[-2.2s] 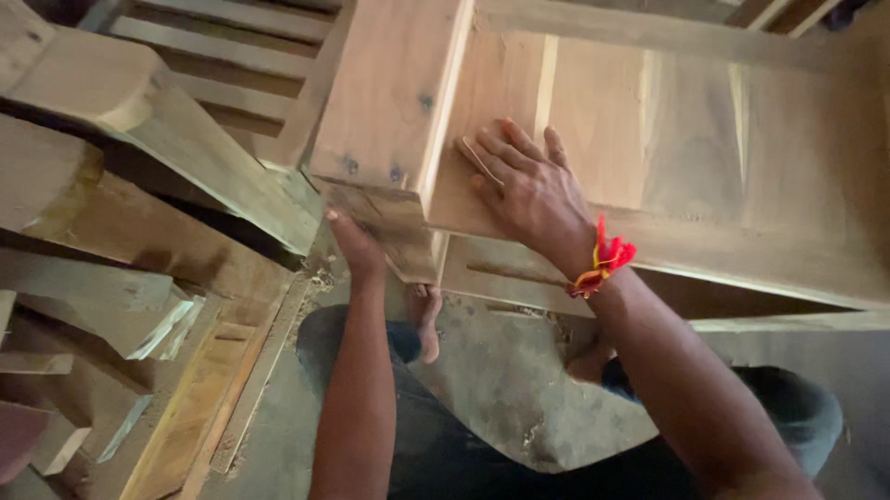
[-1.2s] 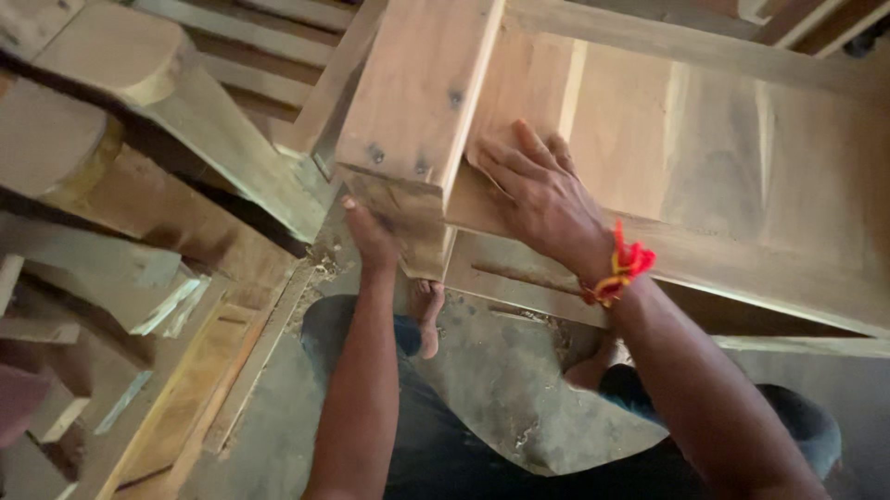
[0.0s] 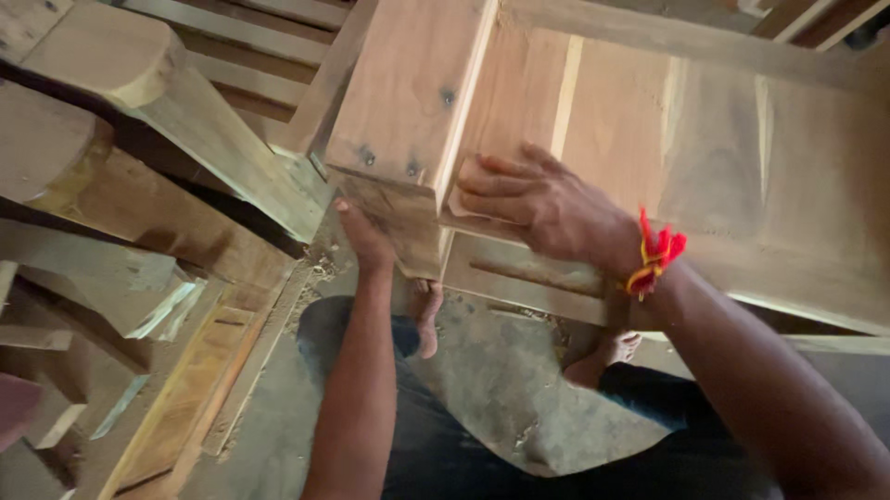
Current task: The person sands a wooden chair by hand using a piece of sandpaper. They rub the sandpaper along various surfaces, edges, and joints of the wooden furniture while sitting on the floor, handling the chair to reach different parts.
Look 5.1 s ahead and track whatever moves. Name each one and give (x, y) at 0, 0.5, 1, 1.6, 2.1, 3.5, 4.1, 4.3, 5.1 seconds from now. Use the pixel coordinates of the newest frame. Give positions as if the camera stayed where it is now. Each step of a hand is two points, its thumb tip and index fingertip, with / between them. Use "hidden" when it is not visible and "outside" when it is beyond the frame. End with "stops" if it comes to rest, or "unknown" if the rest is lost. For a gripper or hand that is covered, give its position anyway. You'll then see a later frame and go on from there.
piece of sandpaper: (480, 187) (495, 143) (486, 172) (492, 139) (484, 156) (519, 188) (505, 162) (495, 190) (498, 158)
right hand: (500, 223)/(461, 204) (507, 197)/(473, 171) (501, 218)/(463, 194) (504, 191)/(469, 169) (499, 201)/(465, 180) (533, 235)/(490, 203) (507, 209)/(480, 178) (519, 207)/(470, 192) (504, 206)/(468, 174)

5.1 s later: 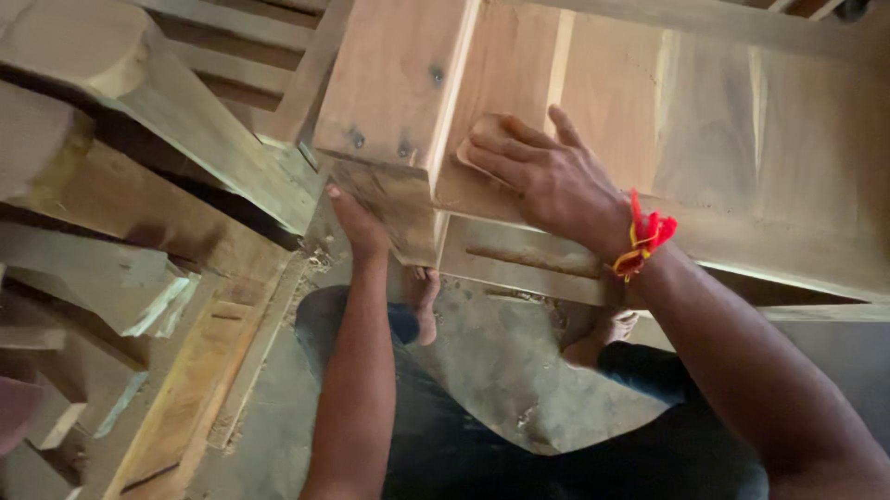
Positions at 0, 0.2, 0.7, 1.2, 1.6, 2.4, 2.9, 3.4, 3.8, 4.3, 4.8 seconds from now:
piece of sandpaper: (488, 147) (476, 167) (476, 173) (482, 154) (574, 82) (476, 156) (516, 102) (495, 130) (491, 150) (500, 122) (498, 135)
right hand: (496, 196)/(459, 164) (488, 205)/(456, 173) (504, 188)/(446, 186) (489, 194)/(459, 164) (567, 124)/(542, 77) (485, 186)/(461, 176) (506, 139)/(484, 107) (484, 161)/(467, 153) (483, 180)/(463, 167) (498, 172)/(479, 143) (495, 173)/(474, 148)

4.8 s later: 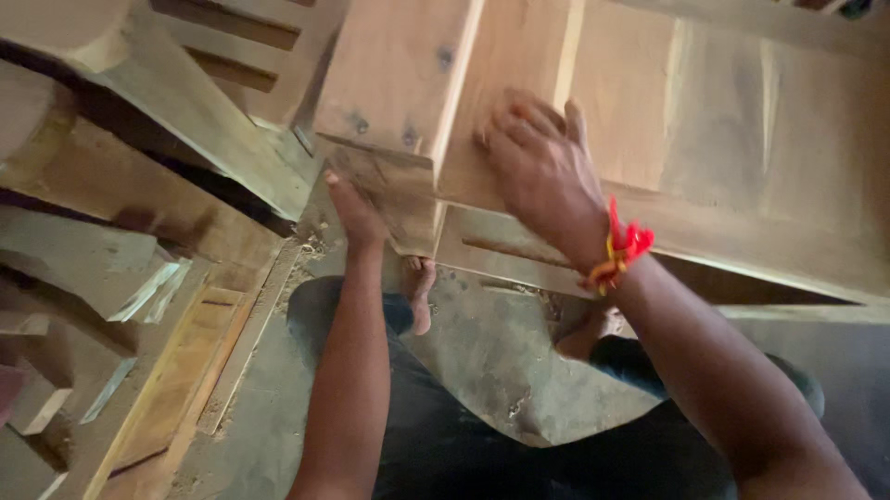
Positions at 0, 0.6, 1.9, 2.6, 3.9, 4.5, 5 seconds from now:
piece of sandpaper: (509, 119) (505, 160) (525, 115) (564, 116) (536, 177) (520, 165) (492, 136)
right hand: (505, 159)/(483, 132) (504, 182)/(484, 162) (526, 151)/(495, 132) (554, 155)/(526, 129) (543, 214)/(505, 195) (524, 189)/(491, 172) (487, 177)/(469, 142)

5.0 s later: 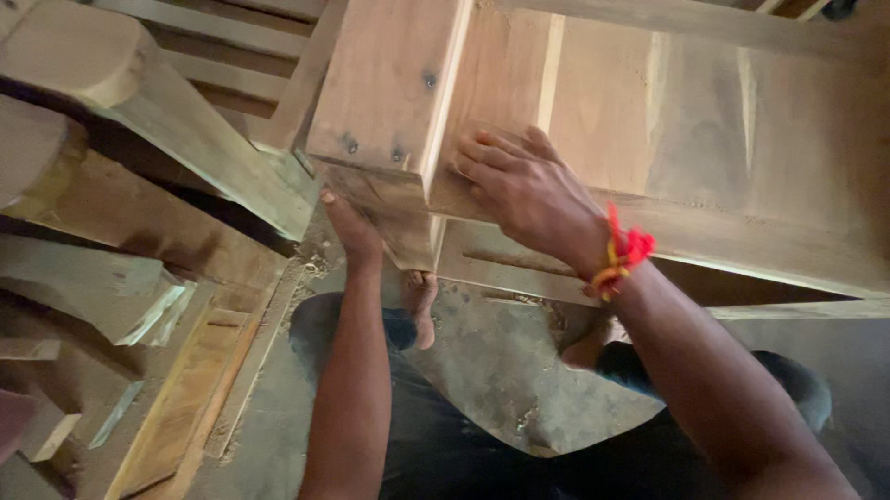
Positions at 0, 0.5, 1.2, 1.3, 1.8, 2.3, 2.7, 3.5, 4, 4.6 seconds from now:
piece of sandpaper: (481, 153) (481, 152) (487, 161) (510, 172) (501, 169) (573, 108) (515, 118) (511, 119) (505, 125) (492, 153)
right hand: (478, 192)/(460, 160) (474, 195)/(460, 160) (488, 197)/(465, 169) (516, 203)/(485, 177) (509, 201)/(481, 173) (548, 168)/(540, 110) (478, 189)/(479, 146) (475, 175)/(478, 134) (477, 178)/(475, 148) (475, 191)/(469, 181)

